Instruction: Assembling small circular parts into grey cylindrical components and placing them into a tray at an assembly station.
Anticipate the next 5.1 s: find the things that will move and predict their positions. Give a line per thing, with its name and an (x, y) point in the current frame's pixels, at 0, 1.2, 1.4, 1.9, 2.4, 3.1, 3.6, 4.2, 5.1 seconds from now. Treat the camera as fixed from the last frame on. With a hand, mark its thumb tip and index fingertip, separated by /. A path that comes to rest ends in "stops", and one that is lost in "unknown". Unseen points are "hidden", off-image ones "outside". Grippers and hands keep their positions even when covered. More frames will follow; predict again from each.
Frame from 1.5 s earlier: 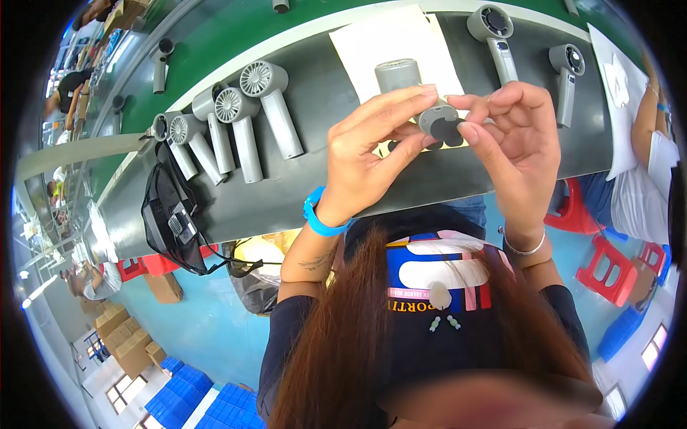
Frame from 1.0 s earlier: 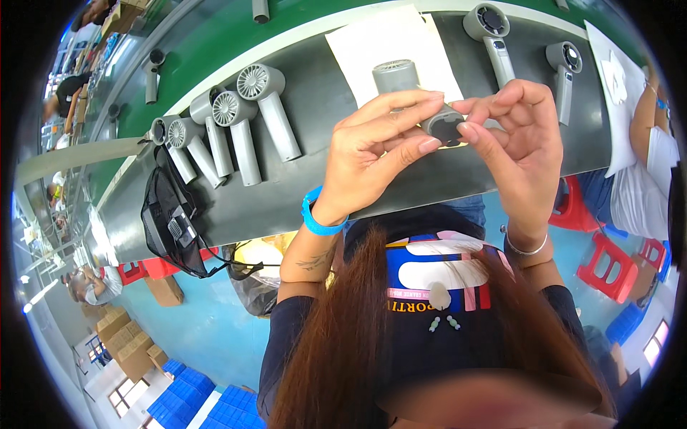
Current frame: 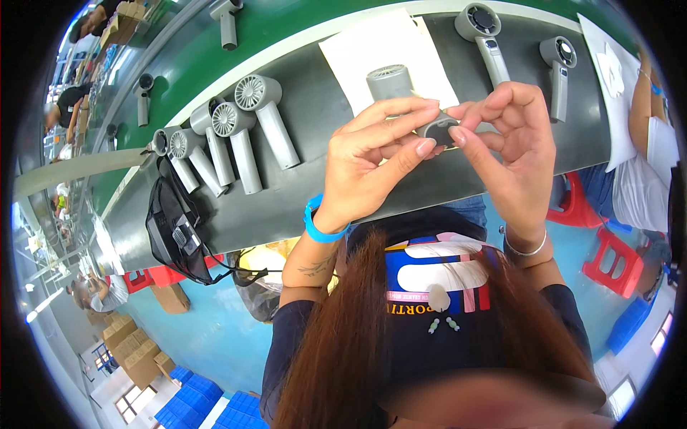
grey handheld fan: (408, 99) (347, 73) outside outside outside stops
grey handheld fan: hidden outside outside outside (322, 44) (357, 47) (359, 52) (377, 43) (370, 38)
black oval sticker: (441, 134) (415, 129) (386, 28) hidden hidden hidden hidden hidden hidden
black oval sticker: hidden hidden hidden hidden hidden (377, 131) (404, 137) (410, 130) (411, 73)
left hand: (426, 147)/(435, 111) (427, 133)/(424, 114) (393, 37)/(396, 13) outside/(295, 2) (324, 56)/(305, 34) (347, 66)/(340, 39) (354, 98)/(331, 60) (356, 99)/(345, 61) (398, 98)/(395, 52)
right hand: (459, 133)/(484, 100) (391, 68)/(372, 58) outside outside (395, 152)/(400, 140) (386, 131)/(389, 127) (406, 140)/(412, 136) (418, 133)/(419, 130) (431, 72)/(445, 38)

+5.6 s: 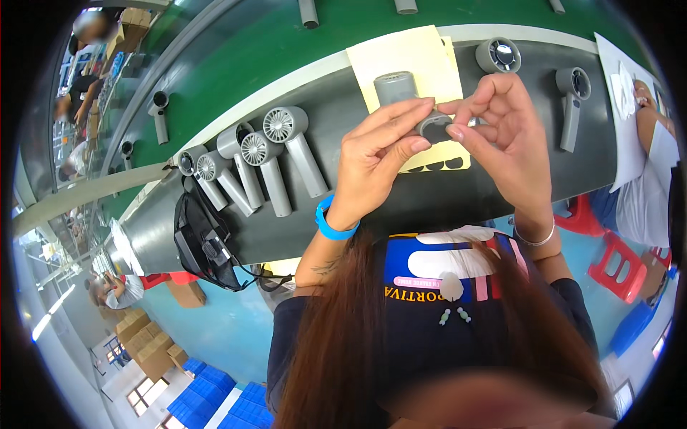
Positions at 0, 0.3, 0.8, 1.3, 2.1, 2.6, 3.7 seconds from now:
grey handheld fan: (409, 102) (410, 101) (411, 101) (412, 101) (403, 105) (376, 64) outside
grey handheld fan: (406, 5) (406, 5) (406, 5) (406, 5) (406, 5) (406, 5) (231, 145)
black oval sticker: (437, 133) (437, 132) (439, 133) (442, 135) (422, 136) (401, 129) hidden
right hand: (456, 129)/(474, 100) (457, 128)/(474, 101) (457, 129)/(474, 100) (463, 131)/(478, 96) (465, 107)/(471, 73) (391, 77)/(370, 63) (420, 115)/(410, 86)

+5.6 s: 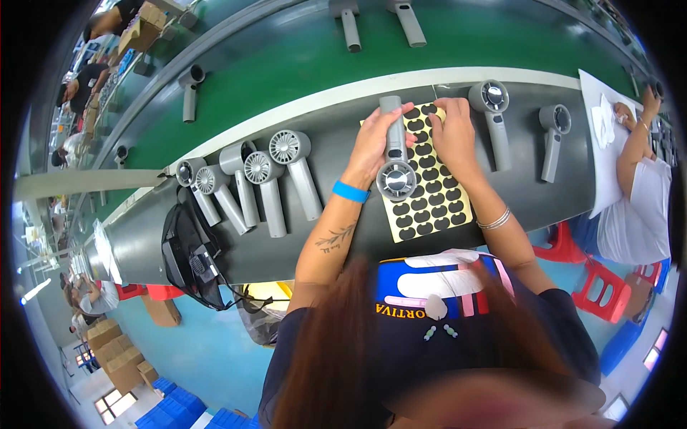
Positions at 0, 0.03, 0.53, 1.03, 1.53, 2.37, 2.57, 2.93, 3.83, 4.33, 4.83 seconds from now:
grey handheld fan: (395, 152) (394, 151) (394, 150) (384, 143) (400, 159) (405, 161) (404, 162) (405, 162) (406, 162) (408, 165) (372, 173)
black oval sticker: hidden hidden hidden hidden (431, 179) (426, 182) (425, 182) (425, 183) (428, 183) (431, 188) (410, 186)
left hand: (396, 109)/(403, 107) (396, 109)/(403, 107) (401, 111)/(407, 107) (413, 124)/(408, 87) (407, 184)/(415, 159) (418, 199)/(419, 161) (417, 196)/(418, 162) (417, 196)/(418, 162) (418, 195)/(420, 167) (422, 199)/(426, 173) (403, 192)/(410, 166)
right hand: (433, 116)/(439, 104) (433, 116)/(439, 104) (443, 113)/(443, 109) (484, 127)/(486, 121) (448, 178)/(456, 148) (443, 181)/(459, 154) (442, 181)/(460, 156) (442, 182)/(459, 159) (442, 184)/(458, 162) (447, 182)/(464, 153) (433, 156)/(425, 137)

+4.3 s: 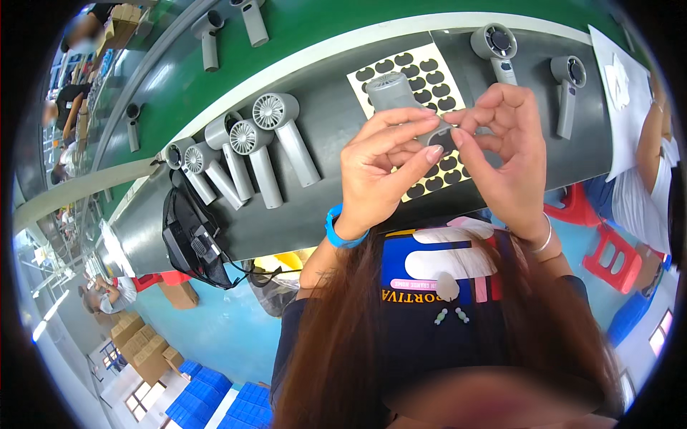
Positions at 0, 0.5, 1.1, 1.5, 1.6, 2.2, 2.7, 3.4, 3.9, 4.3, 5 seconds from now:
grey handheld fan: (407, 106) (336, 121) outside outside outside stops
grey handheld fan: (252, 19) (252, 19) (252, 19) (216, 30) (209, 29) (333, 46) (347, 42) (364, 44) (399, 90) (413, 89) (412, 88)
black oval sticker: (442, 140) (417, 139) (363, 15) hidden hidden hidden hidden hidden hidden hidden hidden
black oval sticker: hidden hidden hidden hidden hidden (433, 66) (437, 66) (444, 67) (434, 120) (447, 121) (443, 119)
left hand: (432, 153)/(434, 122) (409, 146)/(415, 115) (270, 21)/(269, 13) (226, 47)/(210, 60) (199, 39)/(187, 45) (267, 81)/(246, 59) (271, 78)/(269, 57) (306, 90)/(296, 67) (405, 123)/(407, 95) (437, 142)/(439, 96) (433, 136)/(438, 97)
right hand: (461, 133)/(479, 98) (442, 102)/(431, 81) outside outside outside (440, 66)/(445, 60) (437, 65)/(440, 58) (457, 59)/(460, 55) (451, 122)/(471, 80) (464, 118)/(484, 87) (459, 115)/(480, 84)

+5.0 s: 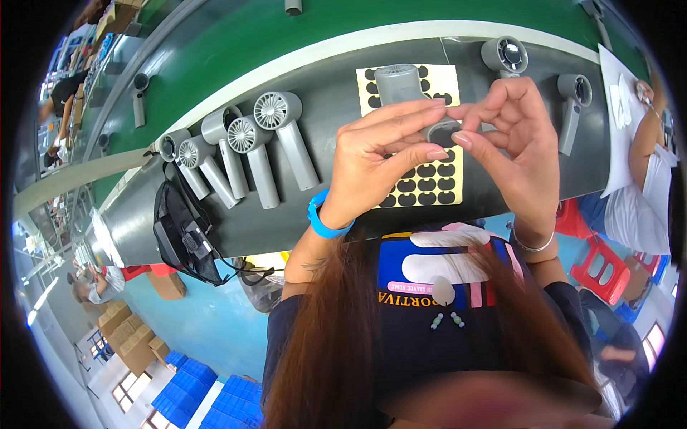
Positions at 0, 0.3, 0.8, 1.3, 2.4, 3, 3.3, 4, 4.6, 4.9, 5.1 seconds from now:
grey handheld fan: (414, 100) (416, 97) (415, 96) (421, 97) (380, 102) (343, 6) outside outside stops
grey handheld fan: (507, 61) (507, 61) (507, 61) (507, 61) (507, 61) (507, 61) (507, 61) (507, 61) (507, 61) (507, 61) (544, 94)
left hand: (432, 150)/(440, 112) (433, 151)/(441, 112) (432, 150)/(439, 112) (440, 148)/(445, 113) (416, 138)/(419, 117) (367, 118)/(385, 81) (392, 149)/(401, 130) (418, 134)/(396, 85) (418, 134)/(392, 85) (478, 128)/(501, 110) (497, 118)/(525, 114)
right hand: (461, 134)/(484, 104) (461, 131)/(485, 104) (461, 132)/(485, 106) (463, 136)/(486, 103) (420, 102)/(395, 90) (385, 19)/(371, 9) outside (421, 81)/(429, 69) (426, 85)/(428, 79) (486, 159)/(492, 153) (523, 177)/(531, 174)

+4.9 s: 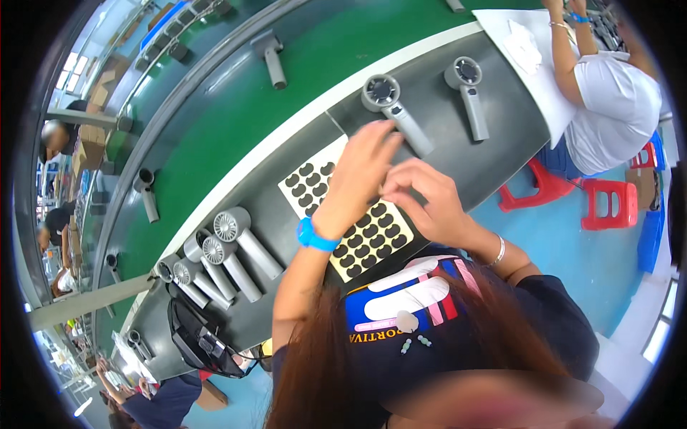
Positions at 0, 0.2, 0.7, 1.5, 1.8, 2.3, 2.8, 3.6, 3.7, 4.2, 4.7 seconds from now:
grey handheld fan: (395, 112) (391, 113) (301, 174) (299, 200) (298, 201) (298, 201) (299, 201) (296, 209) (297, 211) (298, 214) (302, 215)
black oval sticker: hidden (422, 190) (374, 182) (336, 209) (335, 209) (334, 210) (336, 210) (343, 196) (342, 197) (336, 223) (341, 224)
left hand: (387, 167)/(396, 142) (404, 147)/(425, 128) (323, 179)/(302, 167) (338, 217)/(321, 188) (336, 217)/(321, 188) (335, 217)/(322, 188) (336, 216)/(324, 190) (342, 212)/(329, 187) (341, 210)/(329, 187) (333, 227)/(325, 205) (340, 225)/(331, 202)
right hand: (390, 194)/(390, 186) (430, 190)/(431, 183) (389, 180)/(389, 171) (349, 201)/(353, 171) (348, 203)/(352, 172) (347, 203)/(352, 174) (347, 204)/(356, 175) (354, 195)/(355, 170) (353, 196)/(353, 171) (348, 217)/(343, 184) (355, 215)/(352, 183)

